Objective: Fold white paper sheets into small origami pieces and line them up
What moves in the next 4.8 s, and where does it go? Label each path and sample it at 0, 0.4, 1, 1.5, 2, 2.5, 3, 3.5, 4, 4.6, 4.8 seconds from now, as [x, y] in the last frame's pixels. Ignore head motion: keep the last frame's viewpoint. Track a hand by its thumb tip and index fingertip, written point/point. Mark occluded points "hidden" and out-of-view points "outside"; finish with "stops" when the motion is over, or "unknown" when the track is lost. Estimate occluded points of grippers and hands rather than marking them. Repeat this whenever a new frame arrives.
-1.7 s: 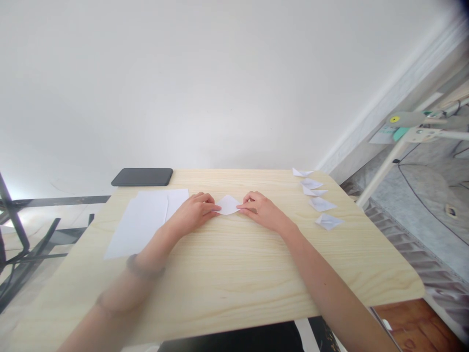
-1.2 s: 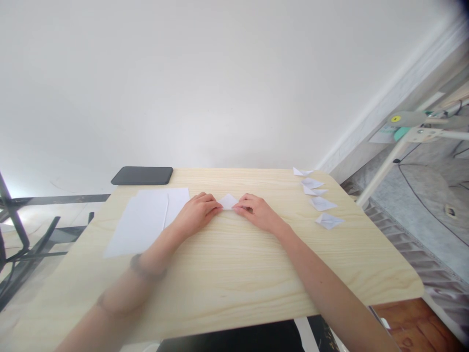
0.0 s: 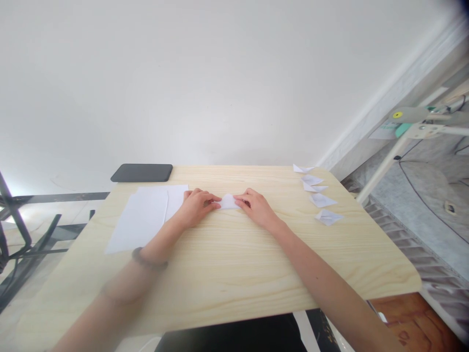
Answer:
left hand: [220, 204]/[221, 202] [219, 204]/[221, 202] [214, 205]/[231, 209] [209, 205]/[231, 210] [216, 206]/[223, 212] [211, 206]/[216, 213] [209, 206]/[219, 210] [211, 208]/[224, 211] [210, 208]/[223, 211] [214, 208]/[223, 211] [217, 210]/[223, 210]
right hand: [237, 201]/[232, 198] [238, 202]/[232, 198] [238, 202]/[233, 198] [238, 202]/[233, 199] [238, 202]/[233, 198] [239, 202]/[234, 198] [239, 202]/[234, 198] [235, 207]/[233, 194] [247, 205]/[236, 192] [251, 201]/[240, 193] [247, 200]/[239, 194]

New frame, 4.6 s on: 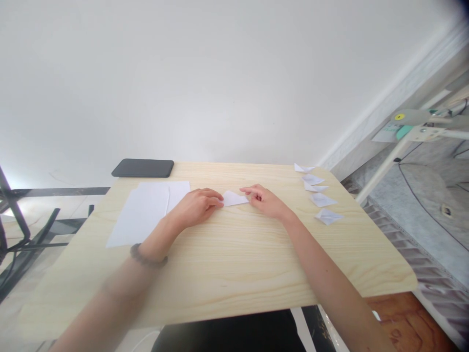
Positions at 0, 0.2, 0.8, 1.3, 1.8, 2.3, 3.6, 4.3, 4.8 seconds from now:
left hand: [215, 205]/[224, 208] [218, 207]/[224, 207] [222, 206]/[227, 196] [224, 203]/[224, 204] [222, 199]/[218, 202] [219, 194]/[217, 192] [223, 196]/[222, 197] [221, 196]/[223, 194] [222, 197]/[220, 192]
right hand: [252, 199]/[241, 191] [248, 198]/[240, 192] [240, 205]/[240, 195] [240, 201]/[239, 203] [245, 198]/[241, 195] [242, 199]/[236, 196] [241, 196]/[235, 189] stops

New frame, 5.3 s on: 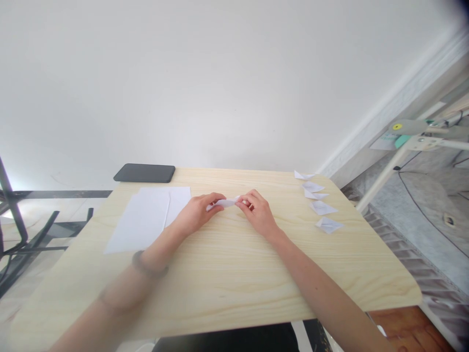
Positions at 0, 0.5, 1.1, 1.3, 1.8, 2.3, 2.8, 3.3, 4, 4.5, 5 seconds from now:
folded white origami paper: [226, 202] [227, 201] [226, 202] [223, 204] [216, 216] [216, 217] [217, 217] [212, 222] [213, 225] stops
left hand: [222, 207]/[225, 203] [217, 204]/[223, 198] [222, 209]/[219, 212] [226, 208]/[227, 206] [226, 208]/[227, 210] [226, 208]/[226, 210] [228, 208]/[227, 211] [226, 208]/[227, 215] stops
right hand: [240, 204]/[237, 203] [240, 204]/[237, 202] [241, 202]/[241, 200] [239, 206]/[237, 205] [236, 212]/[230, 212] [238, 211]/[233, 211] [234, 214]/[234, 210] [236, 215]/[231, 215] [235, 216]/[234, 220] stops

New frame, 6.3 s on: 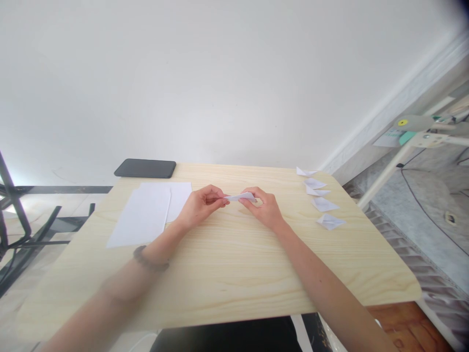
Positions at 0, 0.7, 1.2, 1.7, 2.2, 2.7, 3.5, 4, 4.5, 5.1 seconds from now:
left hand: [227, 200]/[223, 197] [223, 197]/[223, 194] [226, 204]/[230, 199] [225, 200]/[230, 200] [227, 203]/[225, 203] [227, 203]/[224, 201] [225, 201]/[226, 204] [227, 206]/[228, 210] [224, 201]/[223, 205] [224, 201]/[225, 205]
right hand: [243, 201]/[243, 196] [242, 202]/[242, 200] [241, 203]/[241, 200] [241, 204]/[239, 203] [240, 204]/[239, 202] [240, 205]/[241, 203] [240, 204]/[239, 202] [239, 206]/[238, 205] [242, 201]/[240, 190] [249, 193]/[241, 196]

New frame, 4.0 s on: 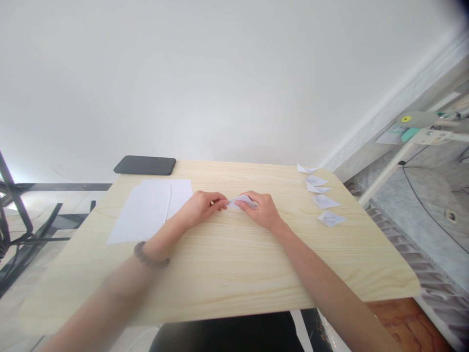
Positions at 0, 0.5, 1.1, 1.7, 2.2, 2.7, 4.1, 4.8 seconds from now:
folded white origami paper: [240, 202] [236, 192] [235, 190] [235, 192] [234, 190] [233, 185] [231, 198] [225, 204]
left hand: [228, 203]/[228, 207] [224, 198]/[223, 202] [224, 198]/[225, 202] [226, 200]/[226, 204] [226, 199]/[226, 203] [226, 194]/[224, 196] [224, 188]/[229, 204] [225, 190]/[225, 205]
right hand: [239, 203]/[238, 202] [242, 198]/[240, 187] [250, 190]/[242, 193] [249, 189]/[242, 193] [249, 188]/[242, 194] [245, 193]/[243, 182] [236, 205]/[238, 207] [239, 201]/[234, 198]

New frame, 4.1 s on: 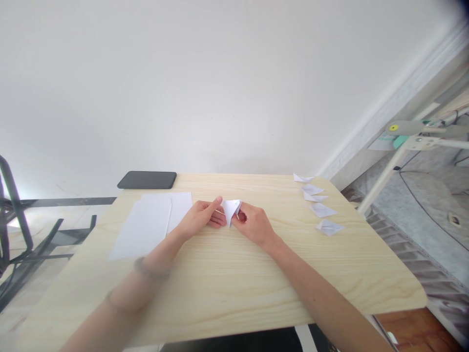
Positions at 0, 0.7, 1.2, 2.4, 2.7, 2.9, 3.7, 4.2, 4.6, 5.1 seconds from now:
folded white origami paper: [230, 210] [224, 217] [224, 219] [228, 211] [229, 211] [226, 209] [227, 210] [233, 204] [233, 203] [236, 211]
left hand: [223, 201]/[228, 216] [224, 203]/[225, 217] [225, 207]/[229, 210] [226, 210]/[231, 209] [227, 210]/[231, 209] [230, 217]/[231, 214] [225, 208]/[231, 213] [223, 208]/[227, 203] [223, 206]/[228, 204] [226, 211]/[229, 209]
right hand: [235, 217]/[236, 219] [238, 213]/[233, 210] [233, 215]/[236, 221] [238, 209]/[241, 218] [238, 208]/[241, 218] [237, 209]/[238, 218] [238, 208]/[241, 217] [244, 203]/[246, 213] [244, 204]/[245, 212] [238, 209]/[237, 210]

